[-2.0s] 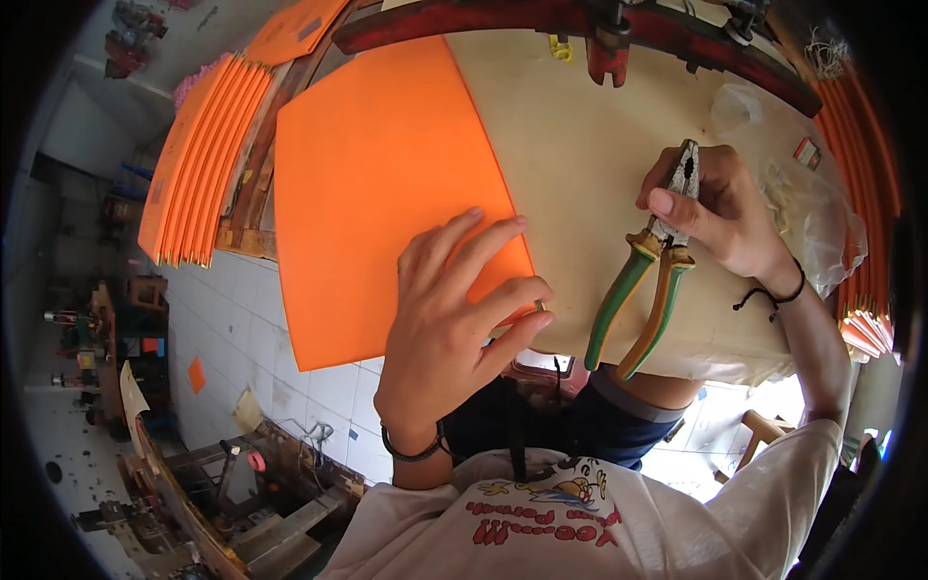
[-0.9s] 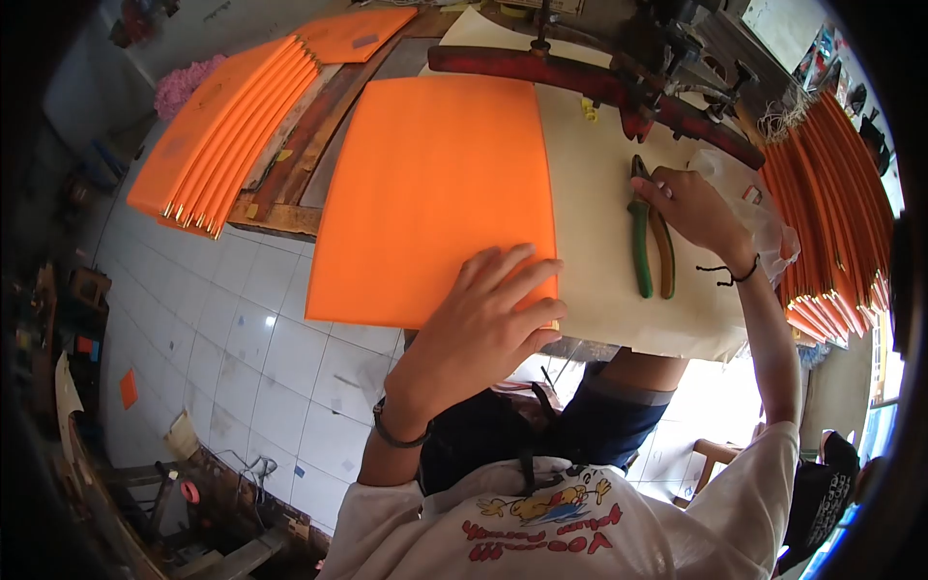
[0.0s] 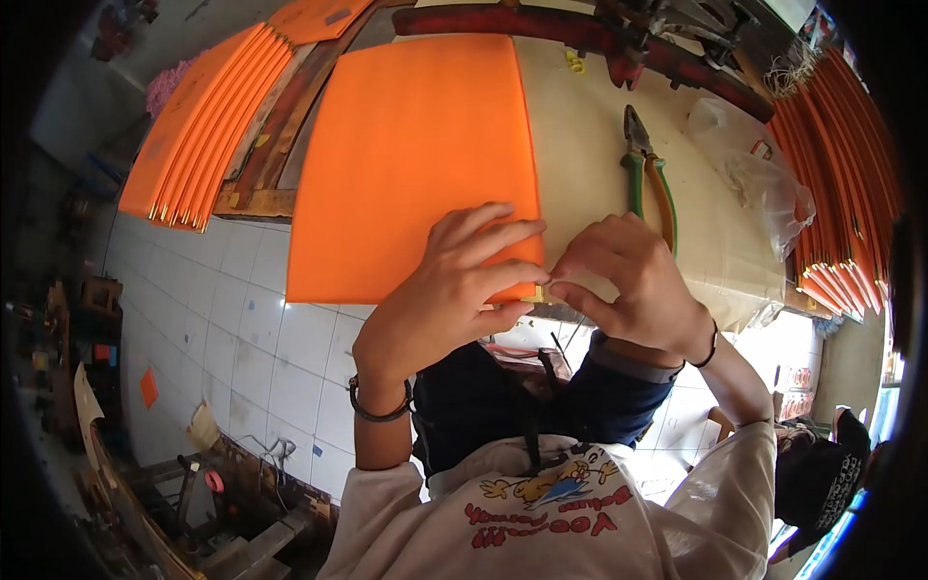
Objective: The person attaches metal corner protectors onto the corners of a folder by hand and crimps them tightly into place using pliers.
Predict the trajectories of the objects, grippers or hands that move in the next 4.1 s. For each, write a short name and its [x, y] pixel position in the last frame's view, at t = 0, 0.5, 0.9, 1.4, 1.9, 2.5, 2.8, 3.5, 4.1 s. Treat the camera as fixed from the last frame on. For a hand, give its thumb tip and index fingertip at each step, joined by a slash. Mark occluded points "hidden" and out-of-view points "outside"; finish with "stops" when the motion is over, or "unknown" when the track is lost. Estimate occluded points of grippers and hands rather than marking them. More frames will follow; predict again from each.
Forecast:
orange folder: [418, 167] [425, 161] [417, 154] [406, 158] [415, 168] [440, 201] [422, 186] [431, 185] [470, 182]
green and yellow pliers: [644, 167] [644, 167] [644, 167] [644, 167] [644, 167] [644, 167] [644, 167] [695, 214] [629, 359]
gold metal corner protector: [536, 294] [541, 289] [542, 286] [541, 274] [539, 297] [538, 327] [534, 289] [568, 266] [604, 253]
left hand: [517, 309]/[535, 279] [522, 303]/[525, 268] [515, 305]/[490, 292] [418, 265]/[543, 280] [455, 262]/[527, 280] [476, 299]/[521, 316] [472, 269]/[525, 300] [508, 246]/[574, 239] [560, 234]/[597, 220]
right hand: [563, 294]/[569, 274] [539, 314]/[562, 274] [539, 307]/[558, 271] [532, 297]/[551, 252] [530, 329]/[547, 294] [533, 341]/[549, 322] [633, 234]/[653, 213] [701, 252]/[701, 255] [599, 414]/[583, 403]

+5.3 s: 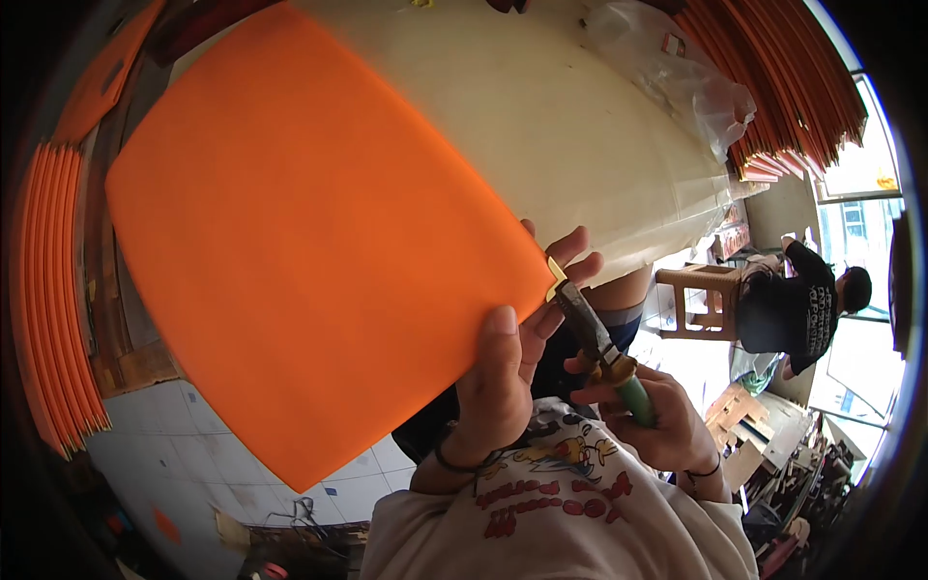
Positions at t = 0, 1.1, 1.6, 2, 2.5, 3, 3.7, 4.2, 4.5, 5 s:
orange folder: [312, 239] [302, 228] [319, 210] [317, 203] [320, 204] [325, 205] [314, 209] [292, 206] [292, 212] [296, 220]
left hand: [495, 299]/[520, 222] [471, 287]/[595, 249] [496, 282]/[580, 265] [509, 279]/[582, 262] [512, 286]/[585, 252] [509, 288]/[582, 264] [511, 283]/[584, 253] stops
right hand: [616, 421]/[577, 370] [634, 413]/[608, 398] [627, 435]/[603, 402] [627, 424]/[615, 379] [637, 413]/[617, 386] [640, 434]/[615, 405] [636, 425]/[613, 392] [620, 419]/[612, 390] [623, 428]/[614, 406] [624, 445]/[589, 405]

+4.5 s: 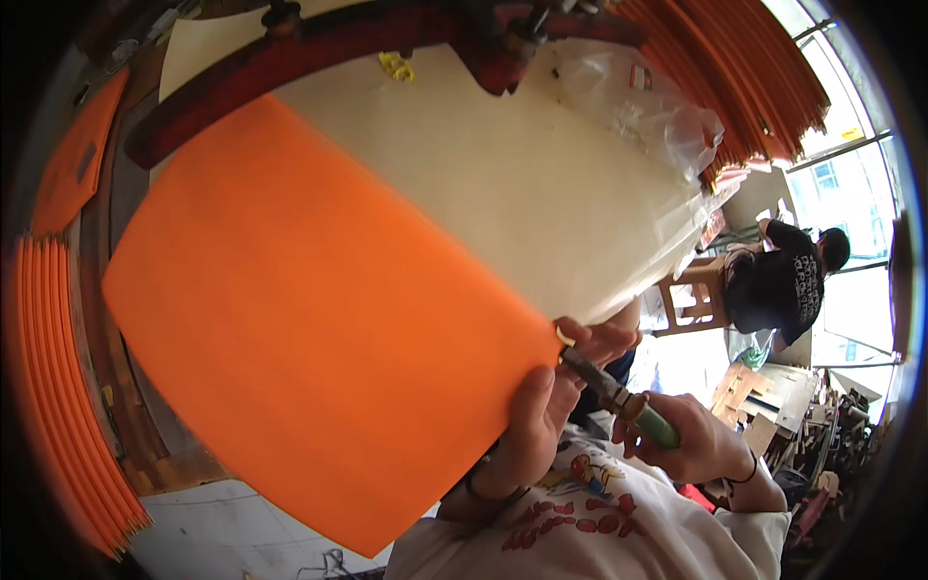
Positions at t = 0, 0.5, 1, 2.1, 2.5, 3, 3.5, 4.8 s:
orange folder: [322, 322] [330, 330] [333, 328] [346, 328] [358, 346] [356, 388] [316, 446] [320, 448]
green and yellow pliers: [625, 402] [622, 403] [622, 405] [620, 406] [611, 403] [635, 421] [578, 437] [524, 509]
gold metal corner protector: [566, 342] [567, 343] [565, 344] [564, 344] [569, 349] [558, 440] [424, 540] [430, 534]
left hand: [537, 362]/[588, 331] [540, 361]/[589, 327] [543, 362]/[589, 325] [540, 363]/[587, 327] [544, 366]/[591, 327] [527, 445]/[573, 425] [409, 557]/[440, 517] [435, 540]/[411, 526]
right hand: [637, 447]/[627, 432] [641, 460]/[606, 435] [646, 448]/[612, 435] [617, 440]/[616, 422] [631, 454]/[606, 436] [667, 452]/[642, 449] [618, 475]/[574, 469] [576, 520]/[515, 537]

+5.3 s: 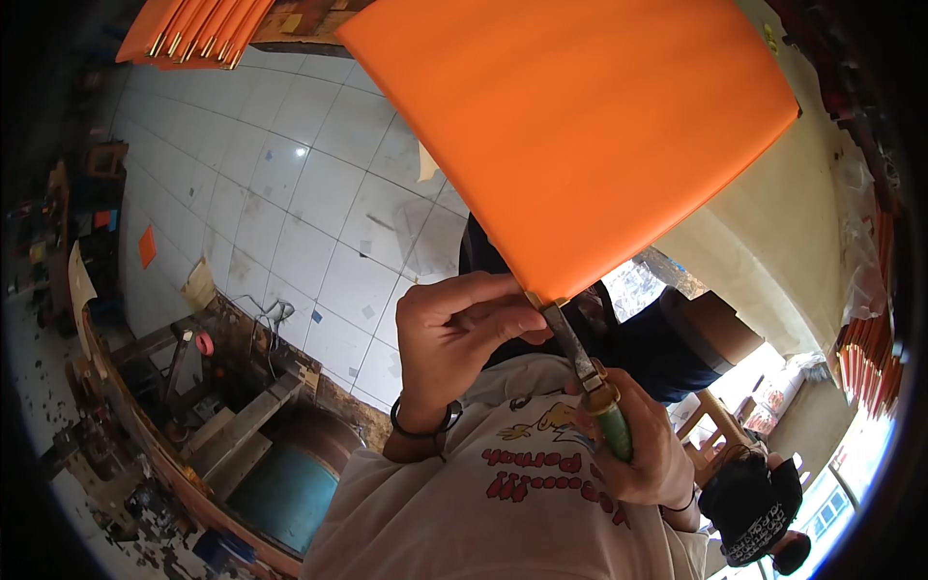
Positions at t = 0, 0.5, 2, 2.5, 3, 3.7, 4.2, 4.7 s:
orange folder: [577, 113] [568, 115] [562, 125] [562, 130] [567, 125] [570, 127] [569, 119] [577, 119]
green and yellow pliers: [594, 384] [598, 384] [615, 387] [609, 383] [606, 380] [607, 384] [622, 369] [615, 377]
left hand: [532, 311]/[530, 269] [533, 320]/[529, 271] [553, 326]/[540, 294] [549, 322]/[532, 296] [553, 327]/[534, 291] [553, 322]/[537, 286] [548, 316]/[541, 289] [546, 316]/[540, 280]
right hand: [614, 434]/[587, 401] [598, 437]/[599, 382] [628, 431]/[614, 385] [596, 420]/[601, 381] [615, 428]/[603, 408] [626, 428]/[611, 401] [624, 410]/[622, 372] [644, 446]/[599, 405]

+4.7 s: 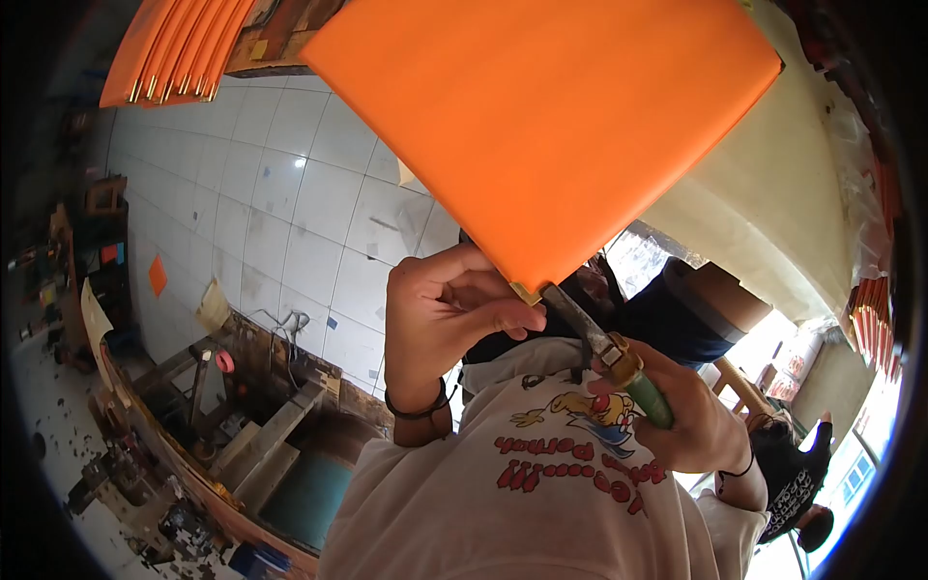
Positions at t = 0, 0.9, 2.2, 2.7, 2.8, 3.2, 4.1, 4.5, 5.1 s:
orange folder: [544, 104] [530, 107] [528, 113] [529, 113] [529, 113] [529, 114] [526, 113] [538, 109] [538, 109]
green and yellow pliers: [615, 358] [610, 372] [605, 374] [605, 376] [604, 375] [600, 377] [607, 368] stops
right hand: [650, 426]/[600, 388] [623, 428]/[585, 392] [627, 422]/[603, 364] [608, 440]/[591, 348] [607, 437]/[592, 347] [598, 439]/[593, 342] [589, 413]/[600, 376] [619, 416]/[598, 380] [619, 419]/[586, 387]

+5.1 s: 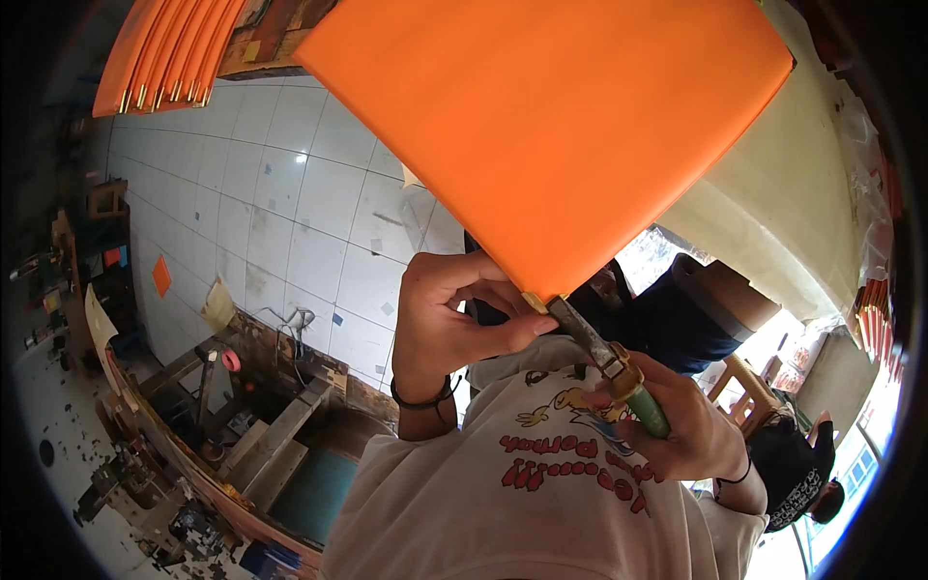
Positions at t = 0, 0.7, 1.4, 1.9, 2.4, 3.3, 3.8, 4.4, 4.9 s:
orange folder: [548, 109] [543, 111] [540, 111] [546, 107] [551, 107] [552, 106] [555, 105] [551, 107] [567, 98]
green and yellow pliers: [618, 371] [618, 371] [619, 374] [619, 373] [619, 368] [620, 363] [620, 365] [625, 355] [629, 350]
left hand: [545, 320]/[538, 274] [552, 320]/[542, 276] [554, 321]/[544, 276] [555, 319]/[540, 280] [554, 317]/[537, 282] [550, 320]/[535, 280] [558, 319]/[540, 281] [556, 314]/[533, 281] [530, 303]/[531, 276]
right hand: [629, 424]/[596, 393] [632, 413]/[610, 365] [626, 445]/[615, 357] [640, 424]/[613, 388] [637, 421]/[623, 384] [635, 412]/[620, 371] [633, 430]/[605, 383] [633, 400]/[624, 360] [655, 392]/[649, 373]

